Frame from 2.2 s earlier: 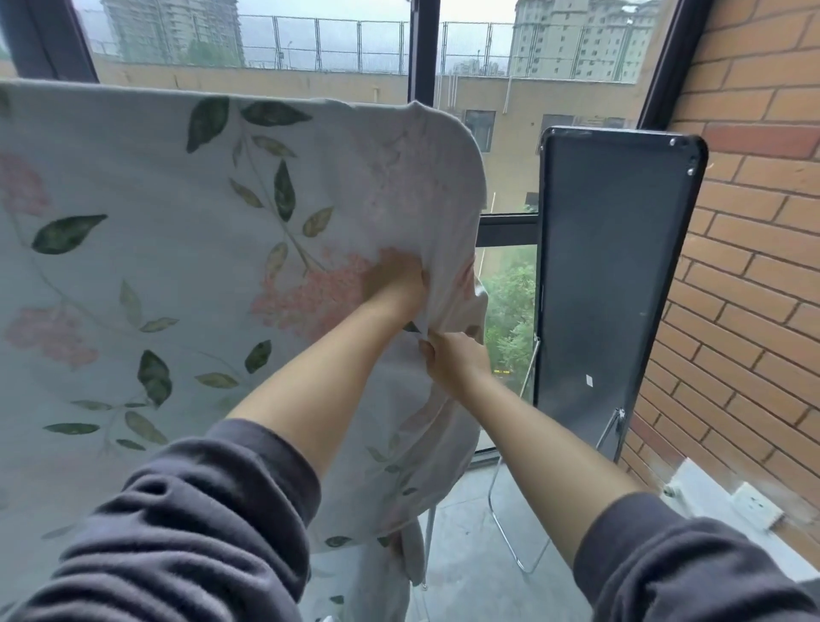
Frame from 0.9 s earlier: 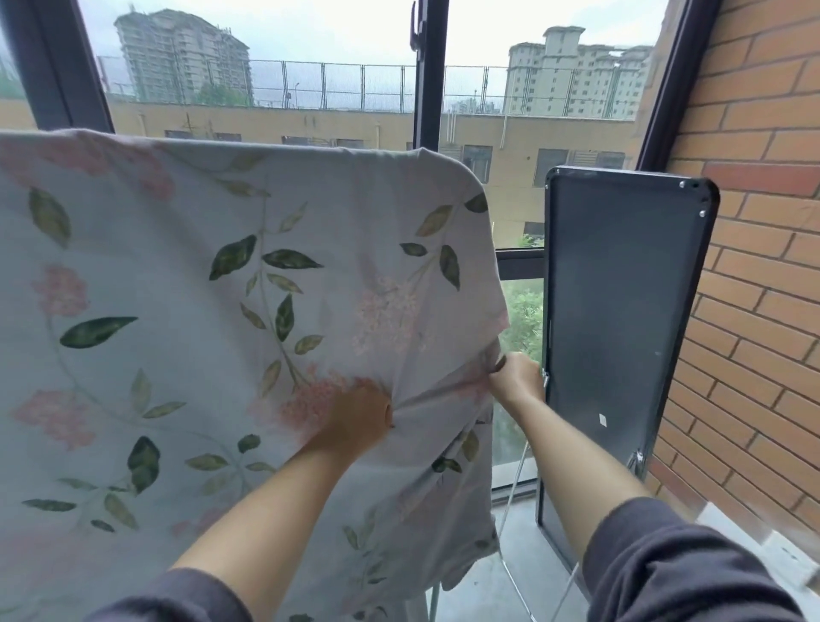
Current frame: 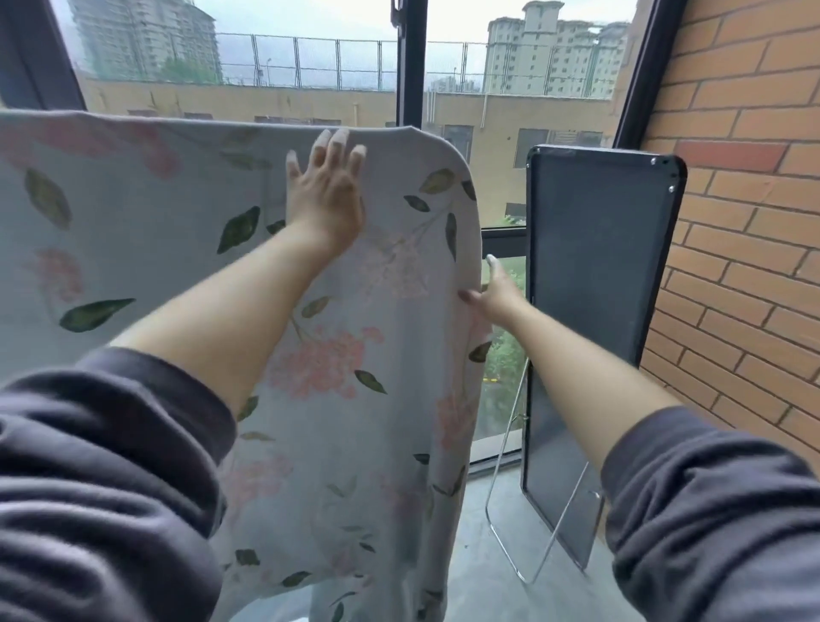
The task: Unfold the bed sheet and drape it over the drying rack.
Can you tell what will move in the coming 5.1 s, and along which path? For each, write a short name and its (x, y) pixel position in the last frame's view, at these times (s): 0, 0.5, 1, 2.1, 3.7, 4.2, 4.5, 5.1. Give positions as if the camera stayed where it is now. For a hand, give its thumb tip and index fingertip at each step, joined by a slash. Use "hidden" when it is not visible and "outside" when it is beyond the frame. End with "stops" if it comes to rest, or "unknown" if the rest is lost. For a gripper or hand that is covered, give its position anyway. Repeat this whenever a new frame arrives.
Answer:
floral bed sheet: (295, 372) (311, 354) (289, 343) (253, 358) (359, 335) (319, 315) (319, 307) (377, 300)
left hand: (350, 193)/(357, 143) (331, 132)/(338, 129) (331, 160)/(339, 166) (309, 247)/(303, 247) (346, 73)/(345, 81) (267, 40)/(293, 59) (380, 131)/(344, 142) (279, 23)/(274, 74)
right hand: (459, 290)/(487, 260) (472, 238)/(470, 239) (443, 219)/(444, 232) (444, 265)/(445, 285) (507, 295)/(496, 313) (468, 274)/(456, 298) (450, 287)/(443, 294) (567, 108)/(553, 116)

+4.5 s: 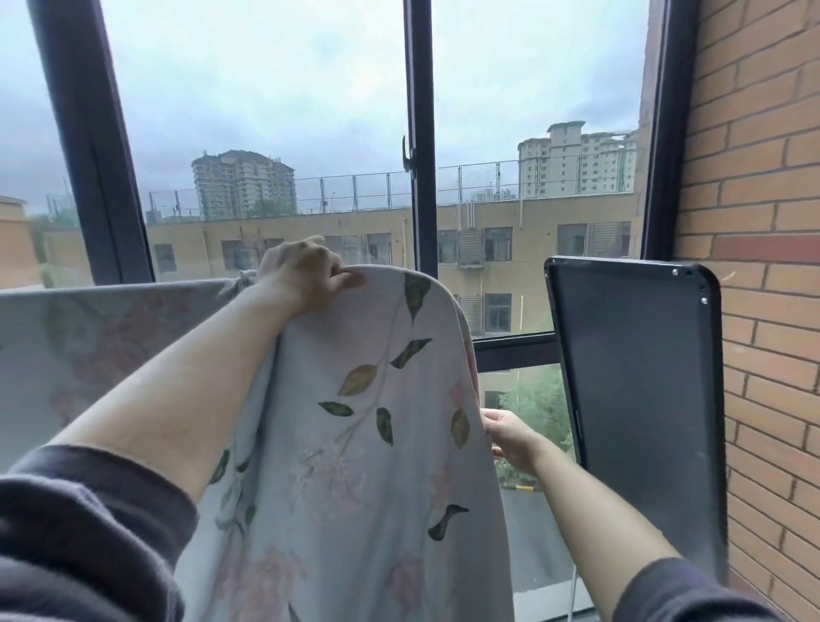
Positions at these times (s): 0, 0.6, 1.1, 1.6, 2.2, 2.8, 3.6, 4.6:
floral bed sheet: (307, 449) (367, 443) (306, 468) (334, 462) (383, 475) (347, 494) (405, 462) (378, 431)
left hand: (367, 272)/(337, 282) (270, 197)/(263, 237) (285, 249)/(282, 247) (383, 263)/(390, 263) (379, 259)/(381, 267) (383, 263)/(381, 269) (342, 250)/(340, 257) (365, 256)/(350, 274)
right hand: (460, 415)/(453, 423) (560, 232)/(549, 238) (448, 341)/(448, 356) (515, 436)/(513, 443) (617, 420)/(644, 409) (505, 515)/(486, 540) (673, 319)/(659, 310) (423, 272)/(422, 276)

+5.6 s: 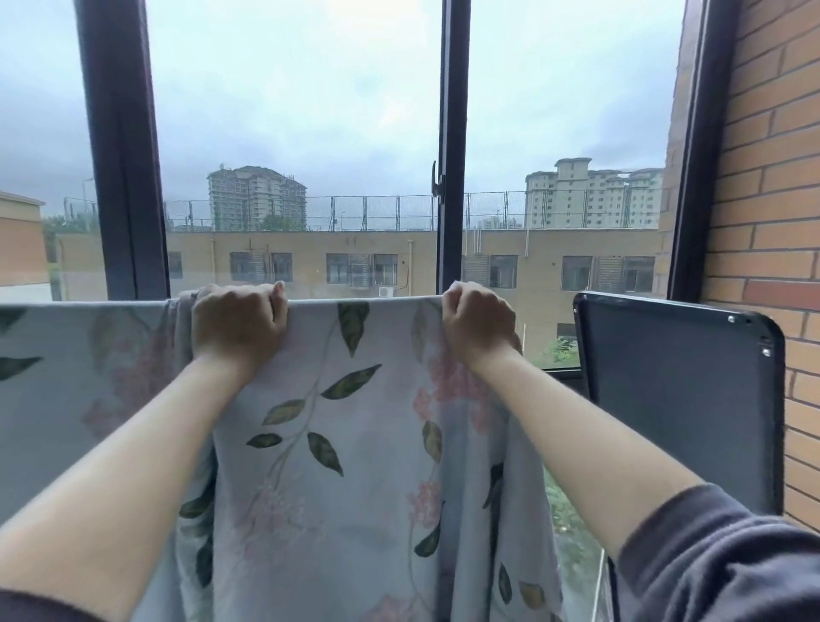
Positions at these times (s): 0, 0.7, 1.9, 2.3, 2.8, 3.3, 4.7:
floral bed sheet: (307, 462) (224, 465) (156, 498) (93, 517) (104, 560) outside outside
left hand: (275, 285)/(259, 316) (166, 283)/(179, 302) (113, 281)/(115, 302) (6, 301)/outside (42, 321)/(29, 308) outside outside
right hand: (457, 283)/(453, 308) (342, 287)/(356, 320) (286, 291)/(305, 321) (288, 290)/(314, 316) (206, 318)/(229, 295) outside outside

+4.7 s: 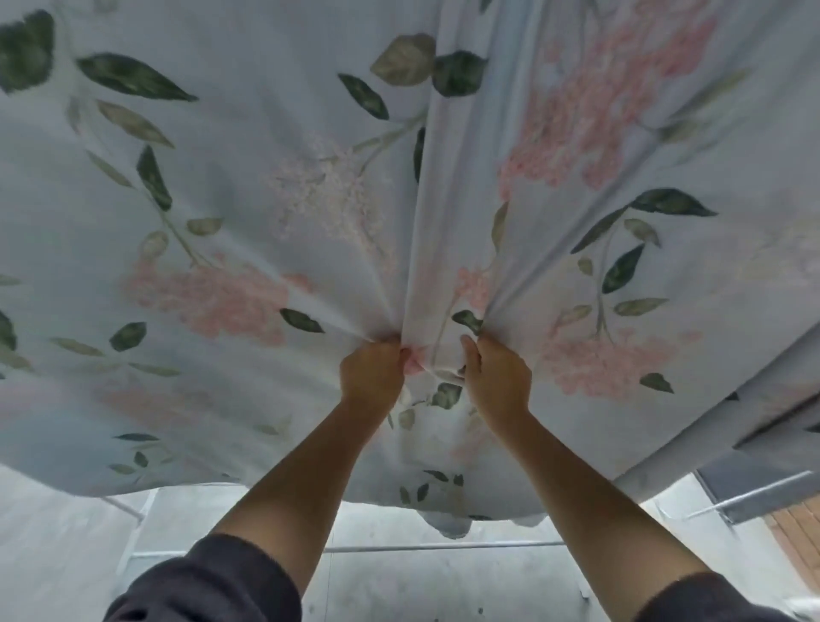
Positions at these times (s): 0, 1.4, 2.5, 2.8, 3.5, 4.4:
floral bed sheet: (410, 257) (139, 264) (103, 270) (89, 273) outside outside
left hand: (406, 341)/(394, 349) outside outside outside outside outside
right hand: (468, 337)/(474, 362) (39, 422)/(83, 384) (25, 351)/(37, 370) (10, 370)/(35, 382) outside outside

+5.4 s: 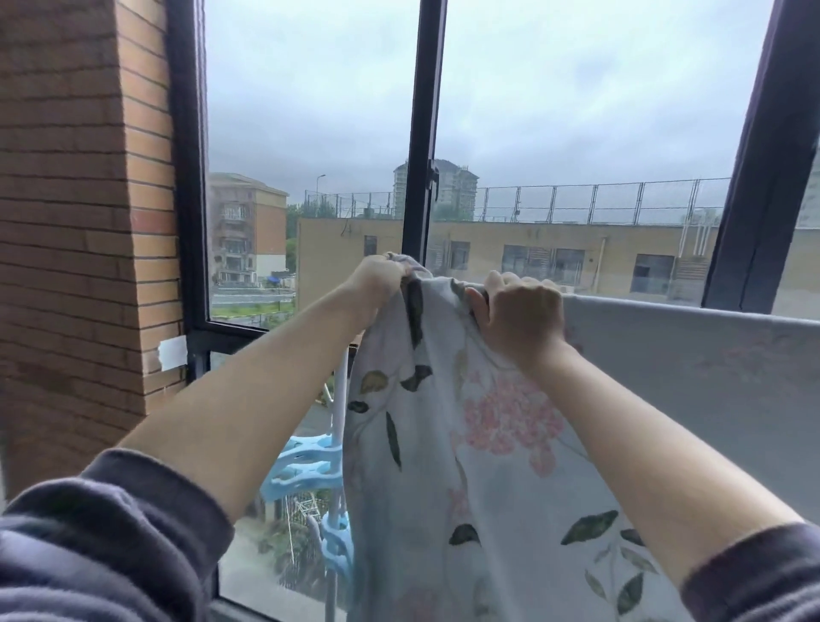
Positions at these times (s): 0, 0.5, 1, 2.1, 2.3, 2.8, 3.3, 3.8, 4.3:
floral bed sheet: (525, 462) (503, 440) (456, 395) (478, 505) (460, 495) (449, 446) (427, 391) (435, 426) (480, 434)
right hand: (471, 288)/(498, 302) (469, 259)/(482, 274) (436, 219)/(449, 236) (438, 278)/(461, 296) (440, 284)/(465, 293) (443, 273)/(449, 287) (415, 188)/(426, 199) (377, 258)/(402, 287) (448, 282)/(475, 293)

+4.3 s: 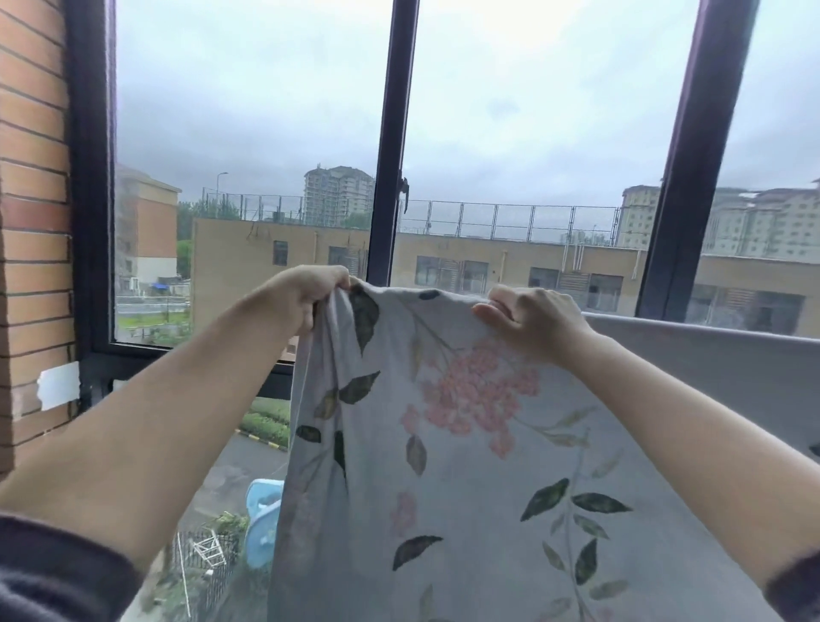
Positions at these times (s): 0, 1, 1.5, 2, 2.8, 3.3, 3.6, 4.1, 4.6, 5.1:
floral bed sheet: (525, 462) (502, 444) (469, 449) (443, 462) (521, 459) (568, 454) (645, 452) (740, 478) outside outside
left hand: (349, 290)/(346, 300) (347, 293)/(345, 294) (250, 281)/(254, 290) (158, 329)/(142, 345) (370, 291)/(378, 329) (531, 286)/(499, 319) (532, 296)/(504, 330) (673, 314)/(650, 346) (782, 321)/(746, 355) outside
right hand: (478, 302)/(498, 313) (399, 270)/(405, 286) (409, 274)/(419, 298) (405, 275)/(416, 296) (483, 282)/(495, 306) (572, 293)/(579, 318) (724, 314)/(727, 355) (766, 321)/(765, 355) outside outside

